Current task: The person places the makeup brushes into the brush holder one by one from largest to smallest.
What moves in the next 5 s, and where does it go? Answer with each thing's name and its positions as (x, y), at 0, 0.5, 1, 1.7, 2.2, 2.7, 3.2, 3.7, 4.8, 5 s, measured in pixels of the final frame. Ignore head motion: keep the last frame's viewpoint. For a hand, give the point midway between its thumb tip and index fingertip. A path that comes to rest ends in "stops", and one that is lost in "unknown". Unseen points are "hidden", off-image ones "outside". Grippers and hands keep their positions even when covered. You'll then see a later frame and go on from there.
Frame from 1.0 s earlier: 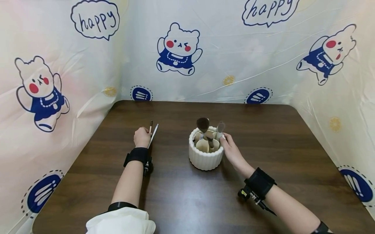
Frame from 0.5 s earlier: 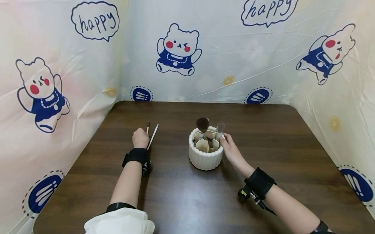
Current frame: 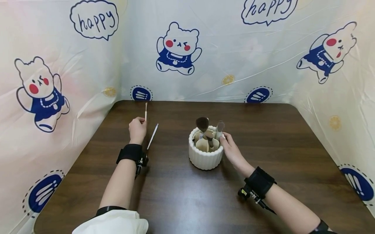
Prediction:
slim pink makeup brush with dark tip: (146, 116) (166, 103) (194, 116) (207, 141) (209, 141) (210, 142) (209, 142) (209, 143) hidden hidden
left hand: (139, 120) (162, 107) (191, 121) (200, 144) (201, 146) (200, 147) (199, 147) (198, 146) (192, 129) (171, 111)

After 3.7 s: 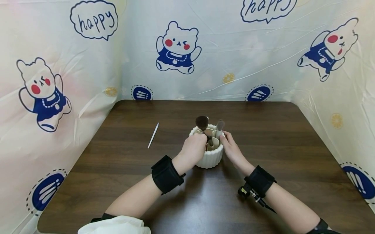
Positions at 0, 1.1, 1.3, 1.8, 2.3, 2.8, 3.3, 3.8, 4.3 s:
thin white makeup brush: (154, 135) (154, 135) (154, 135) (154, 133) (154, 132) (154, 133) (153, 132) (155, 116) (184, 115)
left hand: (198, 145) (191, 127) (170, 110) (149, 112) (149, 128) (150, 131) (149, 131) (150, 112) (180, 114)

